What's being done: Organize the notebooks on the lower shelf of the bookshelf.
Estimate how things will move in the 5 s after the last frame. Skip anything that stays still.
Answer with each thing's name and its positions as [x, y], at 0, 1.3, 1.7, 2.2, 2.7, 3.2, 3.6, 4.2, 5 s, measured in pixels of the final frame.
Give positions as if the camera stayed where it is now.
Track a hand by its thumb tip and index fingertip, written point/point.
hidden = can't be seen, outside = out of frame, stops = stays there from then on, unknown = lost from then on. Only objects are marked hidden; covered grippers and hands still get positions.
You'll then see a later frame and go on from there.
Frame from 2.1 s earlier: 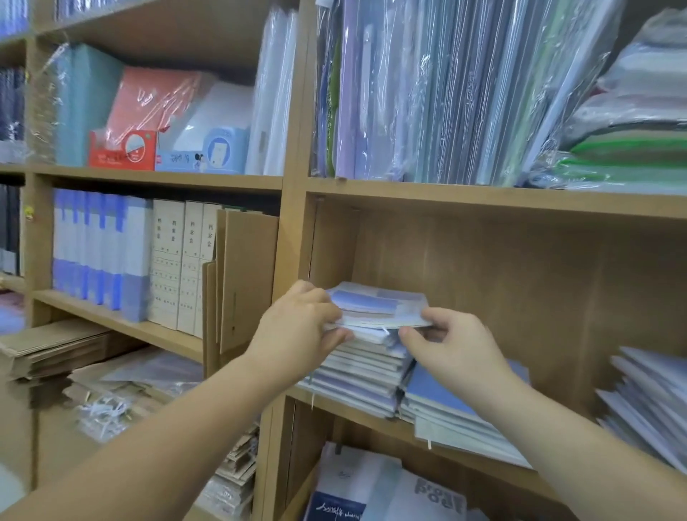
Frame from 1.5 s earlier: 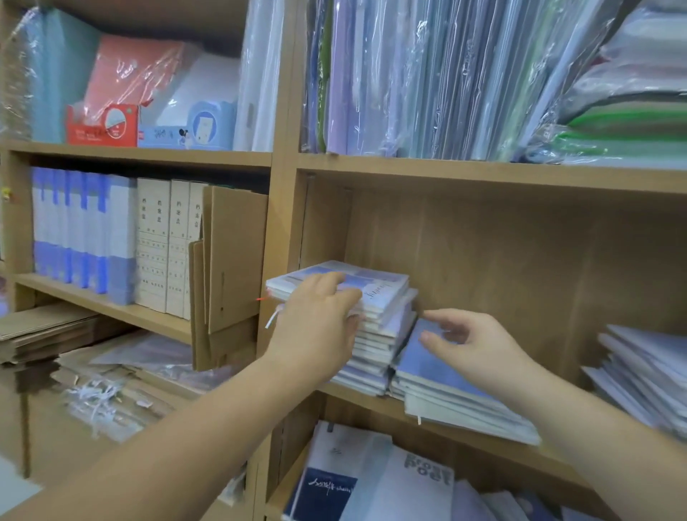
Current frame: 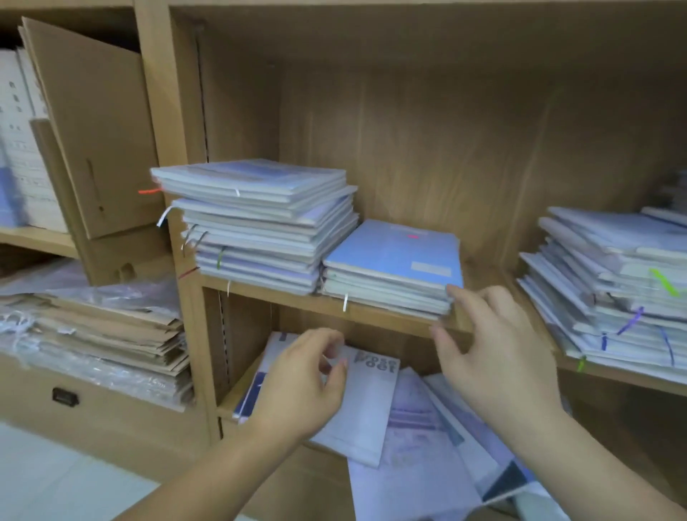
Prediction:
notebook bundle with Prose Poet cover: [349, 392] [328, 387] [306, 387] [316, 388] [331, 394] [365, 458] [387, 494] [456, 353] [420, 269]
left hand: [344, 358]/[345, 335] [268, 420]/[266, 420] [276, 423]/[275, 416] [293, 407]/[282, 396] [282, 436]/[287, 412] [324, 500]/[320, 485] outside/[336, 511] [346, 396]/[365, 376] [376, 316]/[351, 251]
right hand: [433, 333]/[445, 293] [323, 436]/[329, 403] [313, 442]/[304, 420] [332, 416]/[346, 399] [371, 416]/[371, 388] [403, 472]/[400, 436] outside/[448, 509] [548, 437]/[557, 358] [450, 336]/[461, 293]

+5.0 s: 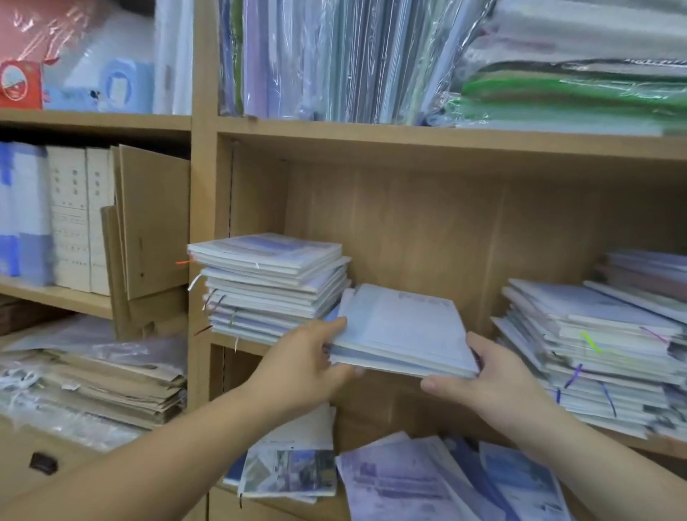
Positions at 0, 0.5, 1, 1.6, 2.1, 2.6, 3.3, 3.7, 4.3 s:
notebook bundle with Prose Poet cover: [403, 329] [400, 318] [385, 310] stops
notebook bundle with street photo cover: [290, 457] [290, 457] [290, 457] [290, 457] [285, 445] [284, 442] [394, 497] [416, 507] [429, 496]
left hand: [365, 366]/[345, 312] [355, 329]/[345, 300] [337, 338]/[334, 334] [271, 467]/[265, 453] [263, 466]/[247, 455] [263, 458]/[261, 444] outside/[350, 519] outside outside/[401, 488]
right hand: [425, 384]/[434, 348] [416, 344]/[430, 330] [395, 342]/[420, 327] [323, 456]/[328, 457] [302, 481]/[315, 459] [322, 469]/[334, 451] [439, 514]/[425, 495] outside/[454, 506] outside

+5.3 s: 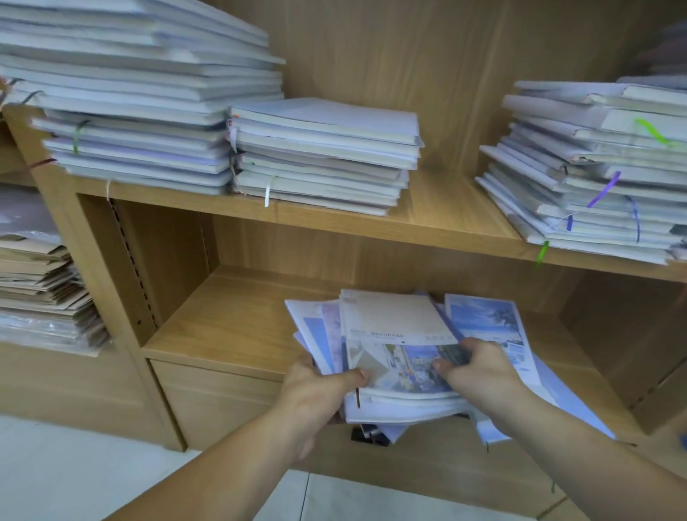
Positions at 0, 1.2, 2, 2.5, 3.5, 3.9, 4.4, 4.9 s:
notebook bundle with street photo cover: [399, 350] [271, 369] [248, 392] [200, 427] [380, 98] [366, 85] [328, 90] [328, 90]
notebook bundle with purple Pursuing Dreams cover: [422, 333] [422, 333] [422, 333] [422, 333] [422, 333] [422, 333] [422, 333] [377, 361]
left hand: [368, 376]/[351, 360] [239, 414]/[211, 371] [186, 445]/[175, 391] outside [339, 4]/[278, 34] [313, 94]/[285, 68] [320, 292]/[328, 257] [368, 384]/[361, 383]
right hand: [435, 360]/[445, 357] [313, 383]/[311, 373] [287, 413]/[285, 391] outside/[296, 415] [420, 56]/[436, 60] [368, 115]/[401, 79] [417, 188]/[431, 153] [436, 360]/[442, 356]

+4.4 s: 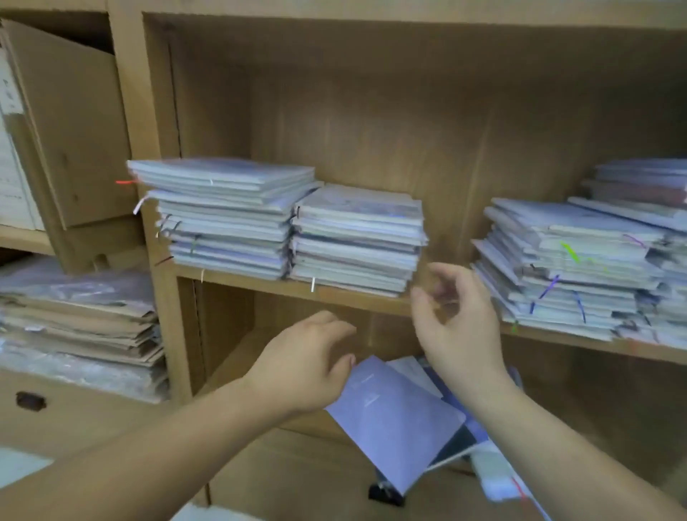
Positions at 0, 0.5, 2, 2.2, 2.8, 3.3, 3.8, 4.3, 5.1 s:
notebook bundle with purple Pursuing Dreams cover: [397, 419] [393, 417] [345, 415] [354, 420] [392, 426] [395, 447] [409, 438] [407, 205] [360, 197]
left hand: [351, 357]/[356, 332] [385, 439]/[379, 438] [294, 435]/[300, 419] [308, 433]/[318, 417] [361, 429]/[346, 421] [355, 458]/[354, 436] [320, 487]/[338, 435] [343, 174]/[342, 164] [375, 221]/[371, 212]
right hand: [415, 291]/[422, 271] [443, 419]/[450, 417] [417, 436]/[413, 393] [429, 445]/[421, 415] [422, 444]/[425, 430] [443, 458]/[439, 433] [500, 485]/[484, 440] [482, 194]/[483, 176] [415, 232]/[425, 218]

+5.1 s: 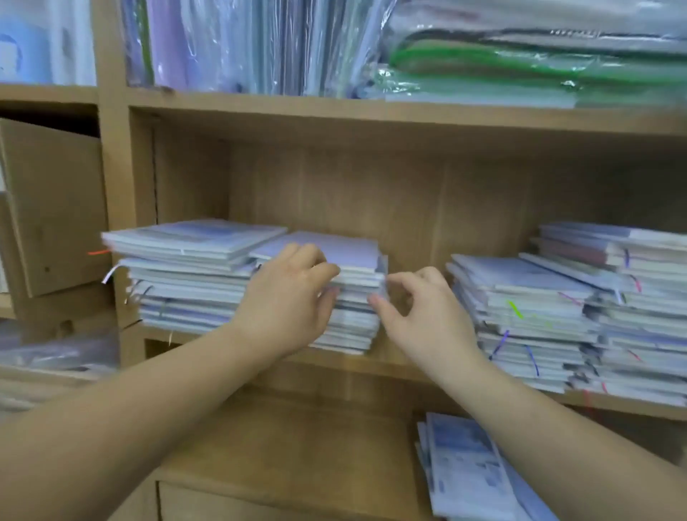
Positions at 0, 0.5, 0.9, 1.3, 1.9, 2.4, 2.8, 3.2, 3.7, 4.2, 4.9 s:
notebook bundle with purple Pursuing Dreams cover: [331, 255] [314, 255] stops
notebook bundle with blue beach cover: [470, 468] [470, 468] [471, 472] [470, 488] [496, 491] [497, 515] outside outside outside [521, 250] [509, 259]
left hand: [335, 287]/[332, 278] outside [443, 480]/[440, 486] [457, 511]/[441, 499] [497, 516]/[479, 491] [478, 516]/[456, 505] outside/[445, 493] outside/[468, 505] outside/[444, 464] [506, 250]/[502, 238] [509, 293]/[503, 280]
right hand: [372, 297]/[382, 282] [485, 496]/[497, 499] [494, 488]/[513, 492] [493, 505]/[509, 509] [508, 513]/[518, 512] outside outside/[515, 519] outside/[513, 516] outside/[565, 468] [590, 228]/[593, 228] [529, 275]/[522, 252]

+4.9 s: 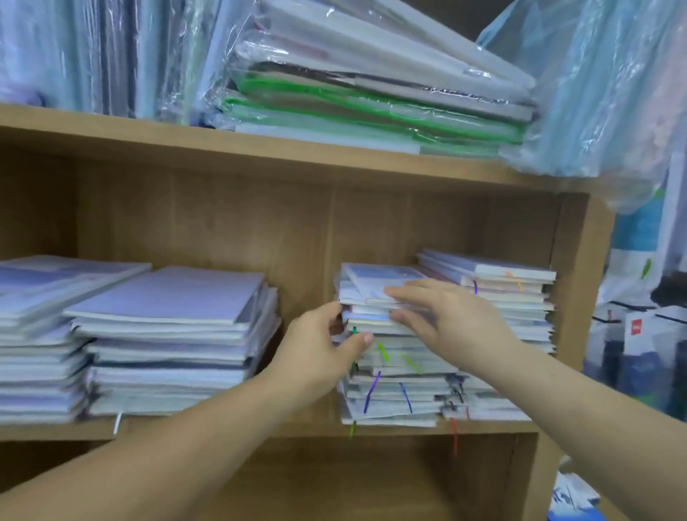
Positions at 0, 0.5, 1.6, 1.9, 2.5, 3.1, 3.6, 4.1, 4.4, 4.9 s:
notebook bundle with purple Pursuing Dreams cover: [174, 299] [174, 299] [233, 303] [226, 304] [236, 318] [243, 366] [233, 503] [228, 505] [234, 502] outside
left hand: [372, 334]/[369, 318] [359, 344]/[362, 322] [116, 307]/[106, 334] [105, 315]/[117, 350] [127, 337]/[123, 352] [118, 448]/[121, 387] outside/[131, 506] outside/[119, 486] outside/[134, 503] outside
right hand: [389, 314]/[385, 288] [395, 332]/[397, 301] [233, 305]/[285, 300] [223, 308]/[248, 315] [248, 315]/[260, 321] [254, 431]/[287, 340] outside/[277, 473] outside/[281, 471] outside/[268, 481] outside/[227, 512]

